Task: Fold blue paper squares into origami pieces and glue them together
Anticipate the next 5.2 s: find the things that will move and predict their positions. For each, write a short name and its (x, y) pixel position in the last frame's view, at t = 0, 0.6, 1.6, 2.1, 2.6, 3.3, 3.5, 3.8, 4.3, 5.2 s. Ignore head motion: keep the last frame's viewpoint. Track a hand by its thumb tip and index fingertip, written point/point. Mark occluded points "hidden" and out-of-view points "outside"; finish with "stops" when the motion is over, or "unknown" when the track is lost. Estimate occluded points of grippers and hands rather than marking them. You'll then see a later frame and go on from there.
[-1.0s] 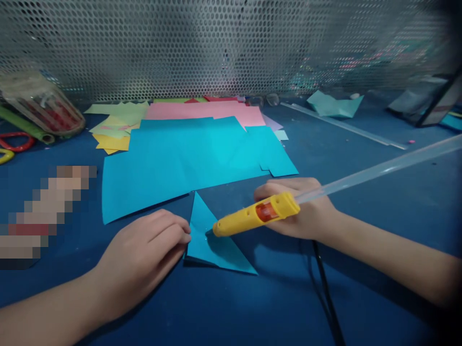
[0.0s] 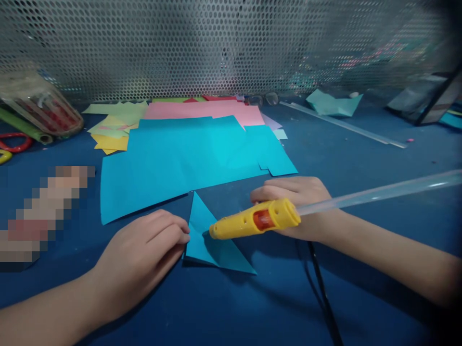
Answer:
yellow hot glue gun: (260, 218) (263, 215) (267, 224) (265, 204) (278, 151) (331, 134) (325, 133) (334, 135) stops
left hand: (184, 238)/(187, 247) (183, 237)/(187, 248) (183, 236)/(187, 247) (182, 236)/(186, 247) (183, 236)/(186, 247) (189, 263)/(200, 260) (196, 261)/(199, 261) (195, 254)/(194, 262) (191, 243)/(196, 257) (189, 254)/(209, 243)
right hand: (253, 205)/(256, 206) (257, 207)/(258, 206) (259, 217)/(255, 214) (266, 207)/(258, 201) (258, 185)/(274, 169) (324, 138)/(343, 148) (320, 136)/(326, 135) (249, 218)/(249, 224) (228, 233)/(233, 241) (231, 232)/(217, 233)

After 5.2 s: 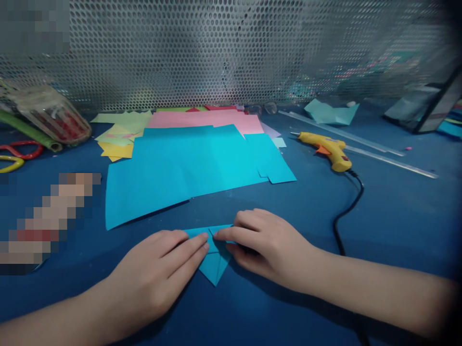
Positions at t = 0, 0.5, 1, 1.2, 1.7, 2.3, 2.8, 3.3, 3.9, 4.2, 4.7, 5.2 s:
folded blue origami piece: (215, 251) (215, 251) (216, 254) (216, 254) (216, 255) (216, 253) (212, 249) (218, 266) (220, 289) (222, 295) (226, 298) (219, 273)
left hand: (190, 260)/(209, 249) (200, 268)/(209, 255) (206, 282)/(216, 253) (209, 280)/(218, 253) (210, 284)/(219, 256) (215, 288)/(215, 255) (201, 253)/(204, 213) (190, 245)/(206, 229) (198, 267)/(215, 256) (210, 274)/(215, 268) (208, 283)/(215, 266) (194, 267)/(212, 242)
right hand: (231, 239)/(217, 240) (227, 244)/(214, 237) (227, 248)/(219, 247) (226, 251)/(216, 248) (227, 249)/(218, 250) (227, 248)/(217, 249) (224, 250)/(213, 227) (231, 239)/(209, 239) (232, 270)/(215, 254) (227, 278)/(213, 256) (230, 273)/(218, 264) (242, 260)/(212, 243)

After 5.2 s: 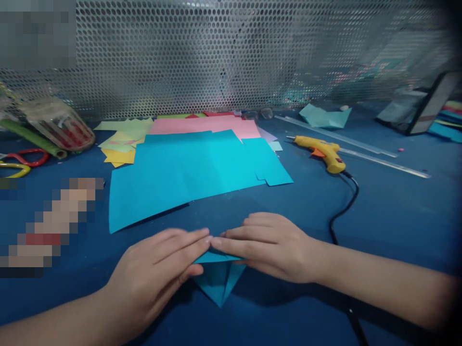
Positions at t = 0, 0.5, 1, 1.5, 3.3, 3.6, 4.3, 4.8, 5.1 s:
yellow hot glue gun: (323, 149) (323, 149) (321, 143) (330, 140) (334, 145) stops
folded blue origami piece: (219, 270) (276, 151) stops
blue paper square: (149, 192) (149, 192) (148, 190) (163, 192) (215, 264) (228, 237) (232, 250) (232, 245) (232, 243)
left hand: (195, 265)/(212, 243) (188, 252)/(210, 237) (188, 242)/(187, 201) (190, 247)/(205, 215) unknown
right hand: (240, 258)/(212, 244) (289, 149)/(297, 162) (322, 150)/(338, 135) (318, 146)/(344, 124) (263, 274)/(271, 281) (268, 249)/(279, 267) (273, 246)/(294, 243) (246, 230)/(266, 235) (249, 223)/(262, 233)

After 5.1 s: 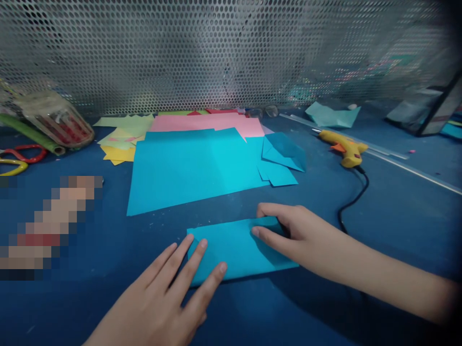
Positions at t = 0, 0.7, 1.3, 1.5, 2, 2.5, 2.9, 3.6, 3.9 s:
left hand: (198, 303)/(227, 267) (206, 320)/(223, 268) outside/(227, 270) outside/(226, 268) (212, 345)/(223, 270) outside/(226, 272) (209, 345)/(226, 273) (211, 344)/(226, 270) (208, 339)/(225, 274)
right hand: (253, 227)/(267, 238) (261, 234)/(230, 228) (269, 237)/(236, 224) (270, 236)/(236, 223) (272, 236)/(237, 223) (295, 244)/(252, 220) (298, 248)/(256, 223) (256, 280)/(230, 270) (254, 278)/(227, 267)

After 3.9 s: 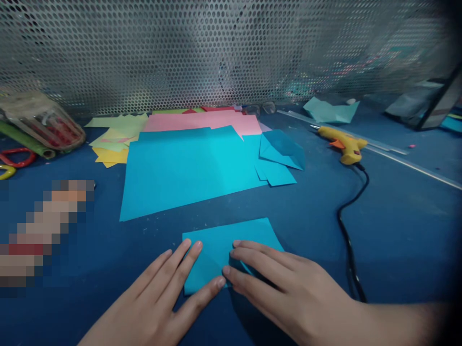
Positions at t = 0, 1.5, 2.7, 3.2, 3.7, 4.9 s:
blue paper square: (228, 253) (231, 256) (224, 260) (226, 269) (217, 258) (223, 254)
left hand: outside/(221, 281) (153, 317)/(207, 300) (174, 292)/(180, 285) (182, 287)/(201, 270) (174, 339)/(203, 307) (196, 318)/(202, 301)
right hand: (250, 290)/(224, 274) (284, 295)/(264, 289) (241, 272)/(224, 215) (271, 261)/(251, 262) (232, 306)/(231, 291) (229, 262)/(251, 284)

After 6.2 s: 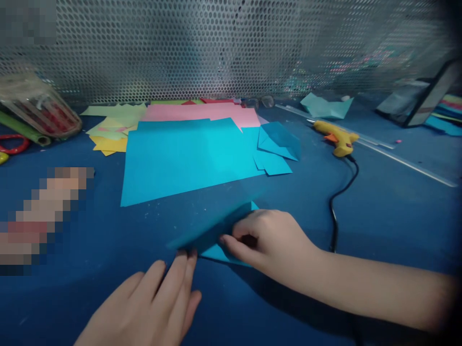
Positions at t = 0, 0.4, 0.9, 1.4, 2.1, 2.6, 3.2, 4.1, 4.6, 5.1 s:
blue paper square: (217, 237) (220, 235) (216, 234) (219, 235) (214, 232) (218, 229) (219, 220) (222, 226) (234, 231) (241, 251)
left hand: (186, 287)/(195, 261) (188, 291)/(194, 273) (187, 288)/(201, 261) (184, 286)/(196, 270) (187, 282)/(199, 256) unknown
right hand: (226, 236)/(252, 255) (232, 239)/(255, 255) (223, 237)/(242, 256) (228, 238)/(245, 256) (221, 237)/(221, 242) (220, 267)/(203, 259) (225, 262)/(205, 255) (244, 280)/(251, 286) (246, 208)/(236, 177) (250, 211)/(228, 188)

